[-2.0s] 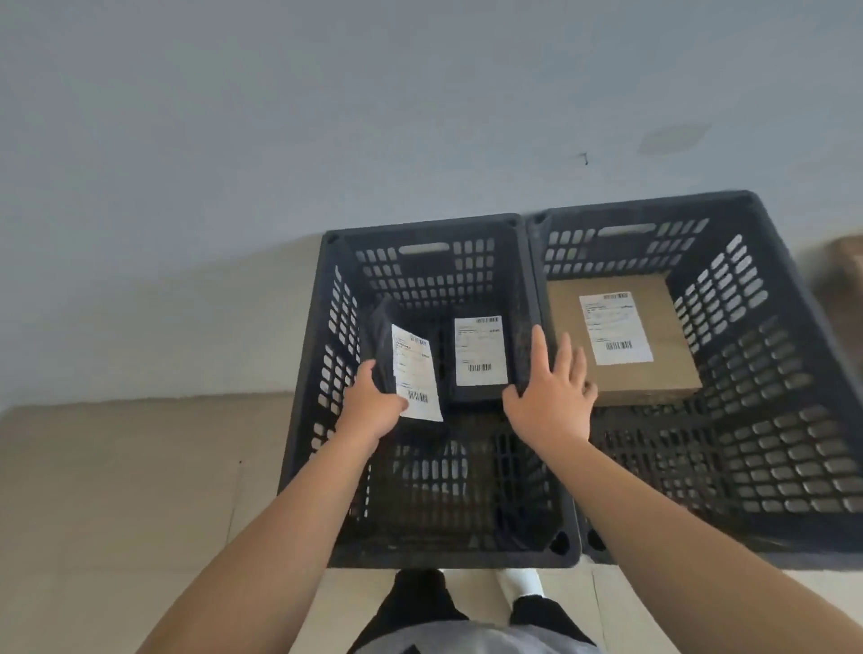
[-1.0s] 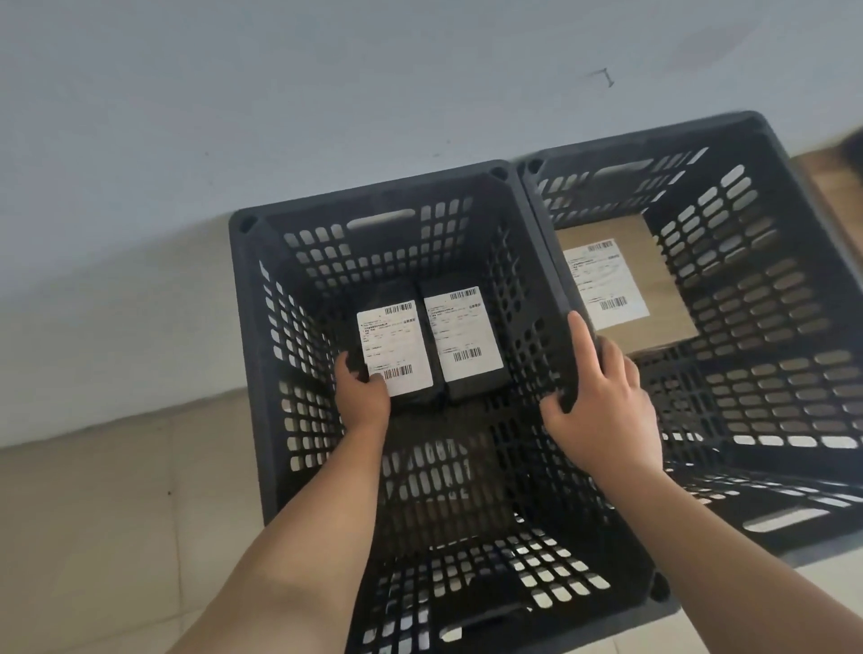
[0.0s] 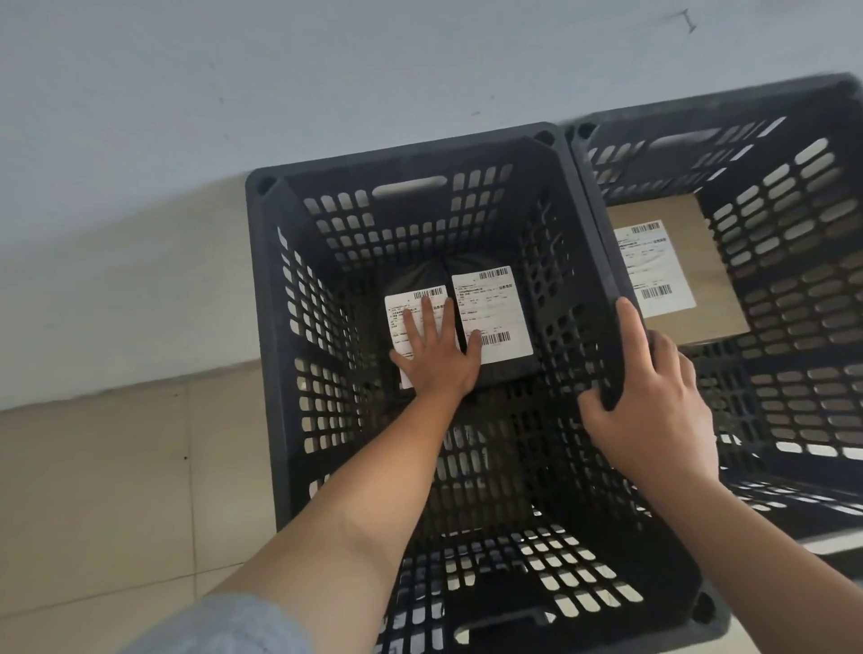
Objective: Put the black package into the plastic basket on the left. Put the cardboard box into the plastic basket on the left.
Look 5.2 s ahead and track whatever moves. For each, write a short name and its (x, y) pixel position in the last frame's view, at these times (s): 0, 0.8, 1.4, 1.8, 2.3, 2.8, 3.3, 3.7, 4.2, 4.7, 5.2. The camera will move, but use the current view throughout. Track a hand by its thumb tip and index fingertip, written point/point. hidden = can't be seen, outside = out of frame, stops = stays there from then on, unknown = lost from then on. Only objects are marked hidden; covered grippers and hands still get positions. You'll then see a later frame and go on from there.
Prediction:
left hand: (475, 331)/(445, 301) (471, 346)/(423, 316) (596, 564)/(607, 538) outside outside outside outside outside outside outside outside
right hand: (587, 391)/(627, 303) (586, 389)/(628, 300) (634, 413)/(659, 348) outside outside outside outside outside outside outside outside

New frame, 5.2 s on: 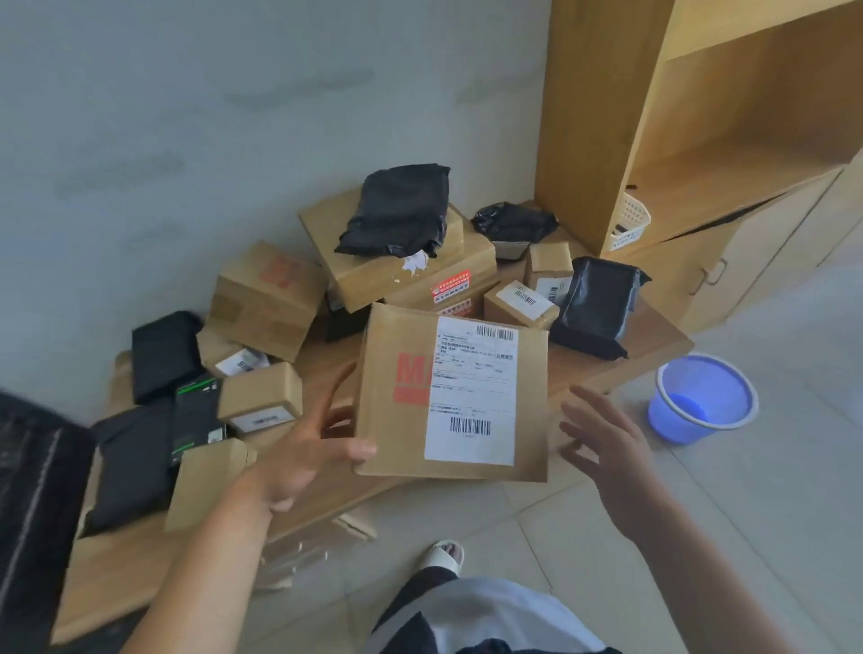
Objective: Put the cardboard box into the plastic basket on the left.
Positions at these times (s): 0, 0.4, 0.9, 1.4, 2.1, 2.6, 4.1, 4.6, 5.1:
cardboard box with red letters and shipping label: (453, 394) (447, 464) (397, 493) (371, 480) (397, 557) (387, 571) outside outside outside
left hand: (380, 450)/(360, 361) (370, 596)/(351, 484) outside/(277, 552) outside/(246, 545) outside/(292, 641) outside/(247, 651) outside outside unknown
right hand: (561, 406)/(563, 387) (564, 485)/(527, 425) (509, 502)/(462, 458) (492, 502)/(444, 450) (529, 552)/(473, 504) (518, 575)/(468, 535) outside outside outside

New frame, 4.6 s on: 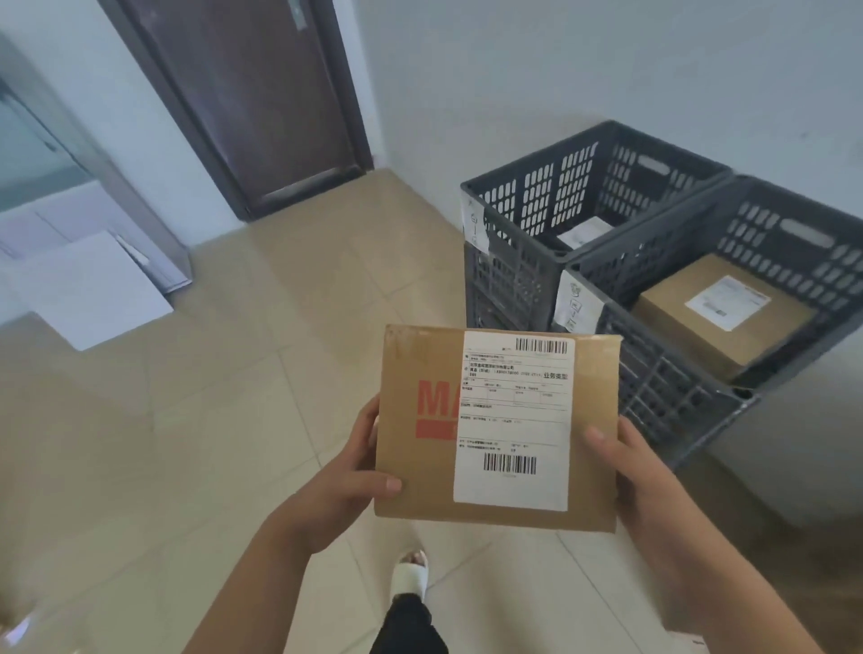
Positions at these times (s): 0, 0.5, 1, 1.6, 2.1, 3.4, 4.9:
cardboard box with red letters and shipping label: (498, 427) (354, 283) (454, 145) (554, 96) (568, 152) (625, 159) (618, 131)
left hand: (410, 489)/(407, 395) (329, 308)/(356, 294) (396, 149)/(430, 171) (520, 121)/(530, 121) (561, 169)/(560, 175) (605, 161)/(602, 173) (651, 306)/(667, 312)
right hand: (583, 433)/(565, 408) (447, 302)/(462, 316) (543, 164)/(519, 175) (614, 141)/(603, 140) (581, 209)/(598, 218) (632, 202)/(654, 188) (702, 351)/(702, 333)

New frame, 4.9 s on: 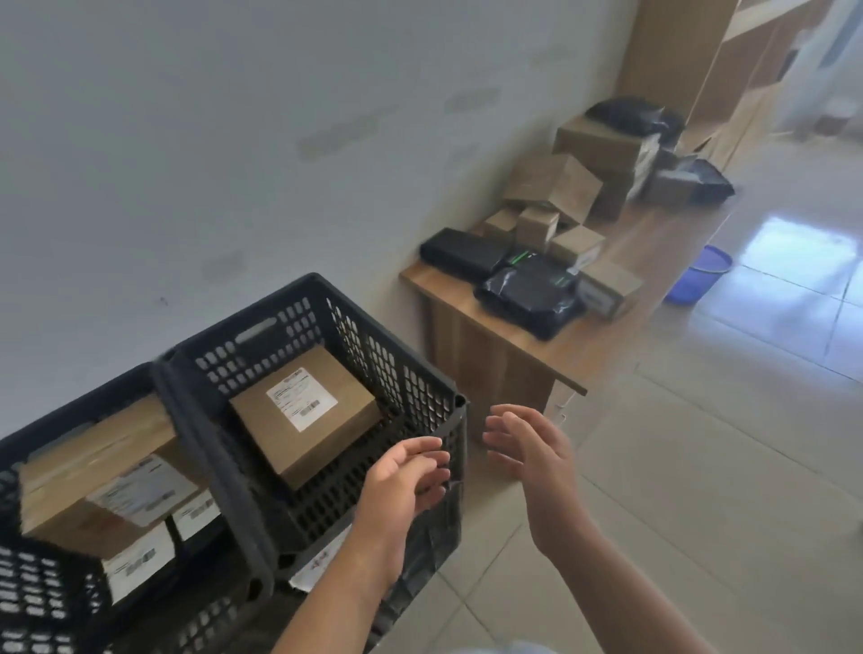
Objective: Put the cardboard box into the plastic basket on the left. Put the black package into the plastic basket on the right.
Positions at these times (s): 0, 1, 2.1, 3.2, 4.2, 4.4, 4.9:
black plastic mailer with shipping label: (636, 119) (636, 119) (636, 119) (603, 88) (603, 177) (603, 184) (661, 210)
left hand: (429, 458)/(441, 444) (645, 275)/(654, 271) (641, 193)/(640, 191) (650, 87)/(653, 63) (657, 158)/(625, 177) (640, 181)/(592, 213) (690, 178)/(671, 170)
right hand: (506, 418)/(489, 416) (728, 292)/(714, 290) (668, 127)/(661, 142) (689, 22)/(680, 29) (677, 143)/(659, 142) (666, 140)/(653, 133) (692, 149)/(676, 144)

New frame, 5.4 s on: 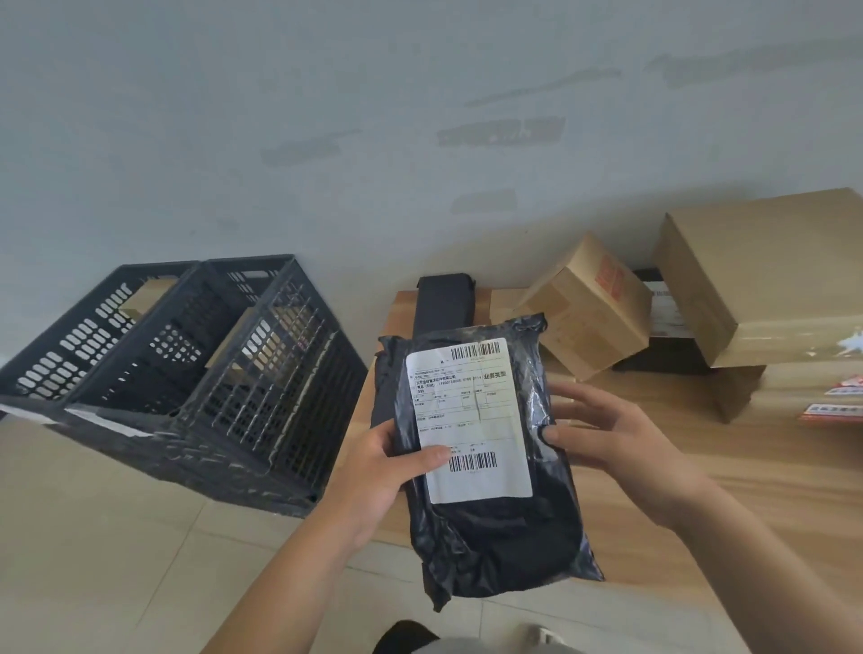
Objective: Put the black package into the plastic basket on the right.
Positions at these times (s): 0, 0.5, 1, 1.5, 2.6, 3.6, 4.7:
black plastic mailer with shipping label: (483, 458) (413, 497) (283, 574) outside (31, 439) (234, 374) (251, 414)
left hand: (452, 449)/(442, 420) (361, 509)/(359, 455) (202, 625)/(207, 571) outside outside (214, 368)/(225, 368) (239, 400)/(241, 386)
right hand: (535, 439)/(534, 387) (445, 488)/(447, 448) (298, 553)/(296, 520) (137, 644)/(122, 608) (89, 409)/(92, 395) (214, 353)/(246, 338) (213, 352)/(248, 340)

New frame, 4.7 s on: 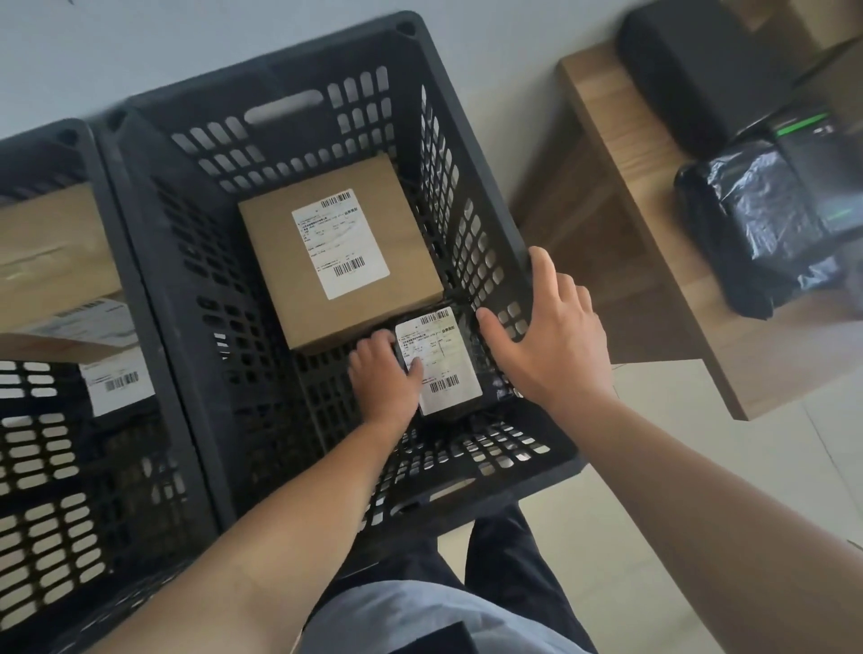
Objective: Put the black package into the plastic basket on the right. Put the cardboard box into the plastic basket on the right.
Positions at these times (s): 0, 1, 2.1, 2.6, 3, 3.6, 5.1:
left hand: (418, 359)/(394, 339) (475, 393)/(460, 327) (611, 431)/(635, 411) outside outside outside outside
right hand: (483, 307)/(534, 248) (492, 308)/(527, 265) (755, 375)/(748, 368) outside outside outside outside

